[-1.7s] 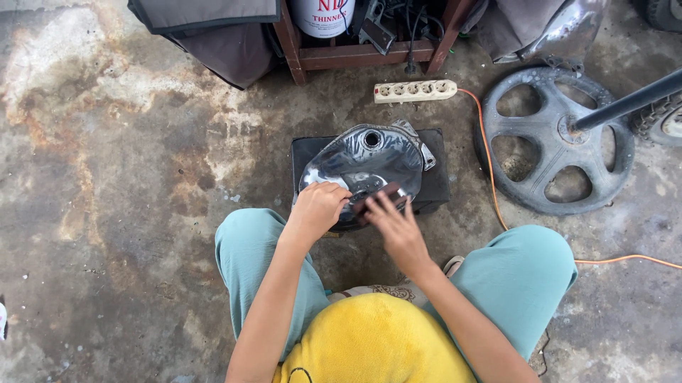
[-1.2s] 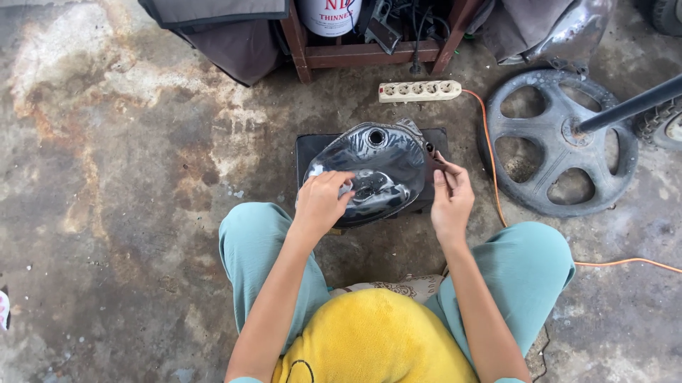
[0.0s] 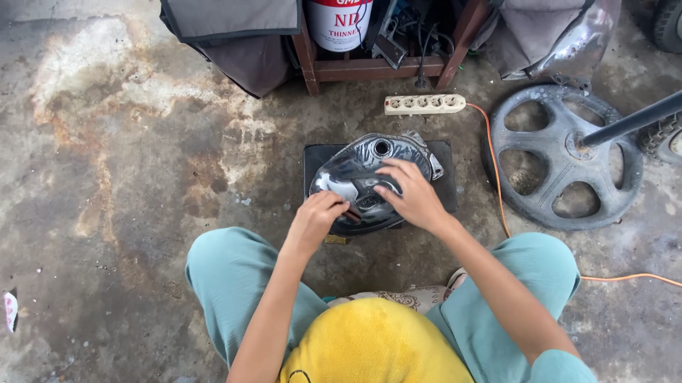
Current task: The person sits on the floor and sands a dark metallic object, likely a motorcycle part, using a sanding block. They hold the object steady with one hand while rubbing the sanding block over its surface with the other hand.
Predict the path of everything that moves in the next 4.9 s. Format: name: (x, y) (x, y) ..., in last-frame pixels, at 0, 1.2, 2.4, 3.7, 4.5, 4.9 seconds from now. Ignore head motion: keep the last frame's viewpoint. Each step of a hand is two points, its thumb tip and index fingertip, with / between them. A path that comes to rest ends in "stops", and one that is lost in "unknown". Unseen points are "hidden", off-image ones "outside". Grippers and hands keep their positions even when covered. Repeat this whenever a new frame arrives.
brown sandpaper sanding block: (348, 216) (338, 192) (329, 193) (332, 191) (360, 218) (352, 202)
left hand: (340, 204)/(345, 202) (356, 210)/(351, 188) (344, 211)/(319, 174) (351, 216)/(319, 169) (360, 238)/(347, 181) (360, 224)/(336, 171)
right hand: (377, 190)/(378, 173) (372, 205)/(370, 182) stops

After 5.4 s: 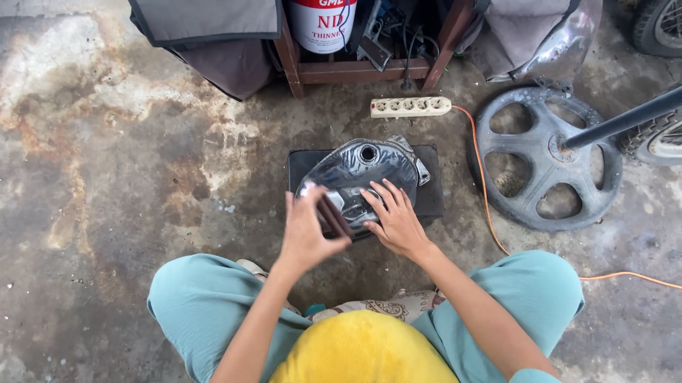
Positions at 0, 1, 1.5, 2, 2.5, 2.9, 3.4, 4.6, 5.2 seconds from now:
brown sandpaper sanding block: (334, 216) (341, 226) (337, 224) (327, 212) (340, 224) (325, 209) (351, 227) (345, 216) (330, 207)
left hand: (344, 245)/(320, 189) (348, 247)/(324, 193) (345, 250)/(326, 195) (344, 243)/(320, 189) (348, 247)/(326, 193) (344, 238)/(313, 187) (356, 249)/(336, 191) (356, 245)/(326, 182) (345, 235)/(315, 179)

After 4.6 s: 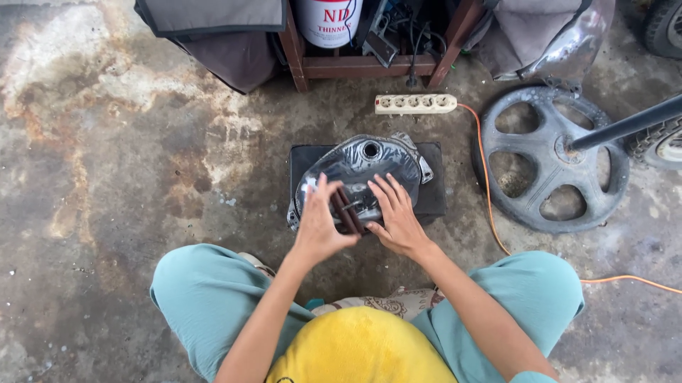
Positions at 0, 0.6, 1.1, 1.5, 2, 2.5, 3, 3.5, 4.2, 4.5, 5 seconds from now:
brown sandpaper sanding block: (346, 211) (331, 202) (352, 227) (337, 206) (354, 226) (334, 196) (345, 209) (328, 202) (347, 222) (344, 225) (349, 226)
left hand: (356, 241)/(328, 177) (345, 230)/(317, 173) (354, 248)/(342, 190) (347, 232)/(320, 172) (357, 246)/(343, 185) (351, 228)/(327, 171) (354, 231)/(327, 174) (345, 228)/(317, 174) (355, 238)/(337, 195) stops

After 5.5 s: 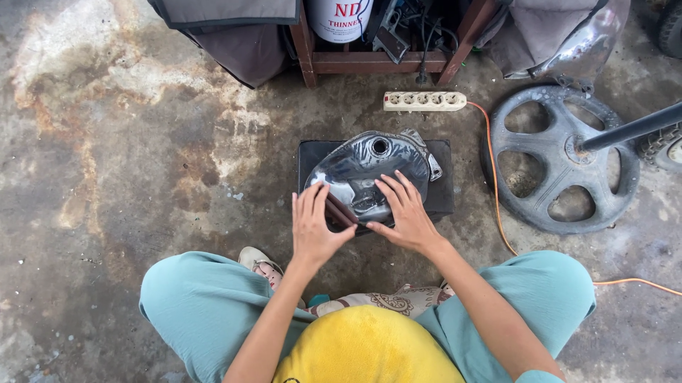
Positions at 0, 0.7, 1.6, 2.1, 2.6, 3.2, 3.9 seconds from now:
dark metal motorcycle fuel tank: (368, 180) (364, 182) (363, 186) (367, 185) (367, 183) (382, 188) (385, 185)
brown sandpaper sanding block: (339, 211) (342, 198) (327, 198) (329, 187) (335, 174) (353, 188) (335, 208)
left hand: (354, 231)/(330, 187) (339, 203)/(344, 183) (300, 199)/(333, 185) (303, 182)/(337, 174) (311, 168)/(340, 162) (331, 182)/(358, 176) (341, 235)/(327, 177)
right hand: (366, 225)/(375, 180) (446, 171)/(453, 175) (450, 169)/(444, 168) (459, 178)/(451, 181) (457, 194)/(447, 206) (460, 189)/(468, 195) (376, 211)/(382, 183)

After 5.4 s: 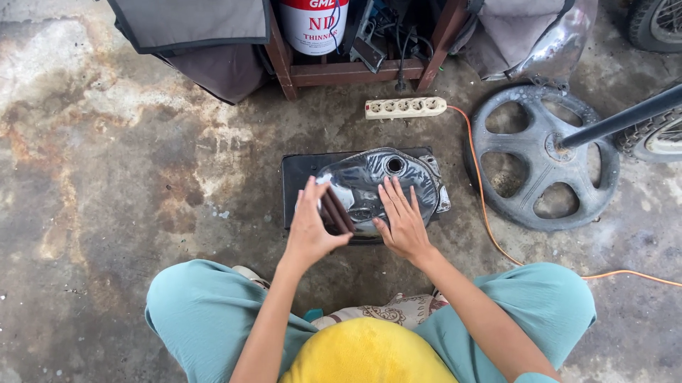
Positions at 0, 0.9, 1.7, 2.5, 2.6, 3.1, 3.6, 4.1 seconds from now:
brown sandpaper sanding block: (337, 212) (327, 211) (330, 210) (329, 204) (344, 218) (350, 220) (336, 206) (332, 203)
left hand: (347, 239)/(324, 185) (343, 239)/(315, 184) (346, 240)/(316, 184) (345, 231)/(310, 179) (355, 243)/(328, 187) (358, 241)/(334, 186) (350, 231)/(317, 178) (350, 230)/(312, 178)

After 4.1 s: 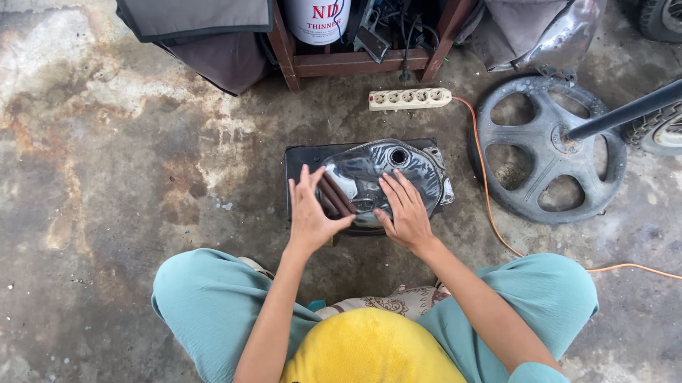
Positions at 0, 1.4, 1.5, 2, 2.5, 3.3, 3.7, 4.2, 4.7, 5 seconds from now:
brown sandpaper sanding block: (336, 195) (337, 200) (354, 212) (347, 206) (338, 202) (355, 222) (356, 222) (340, 204) (327, 198) (344, 210)
left hand: (353, 222)/(316, 169) (354, 227)/(324, 174) (364, 235)/(334, 177) (353, 235)/(336, 173) (353, 233)/(330, 177) (362, 245)/(340, 191) (363, 242)/(341, 191) (354, 230)/(325, 183) (346, 222)/(310, 178) (356, 231)/(325, 185)

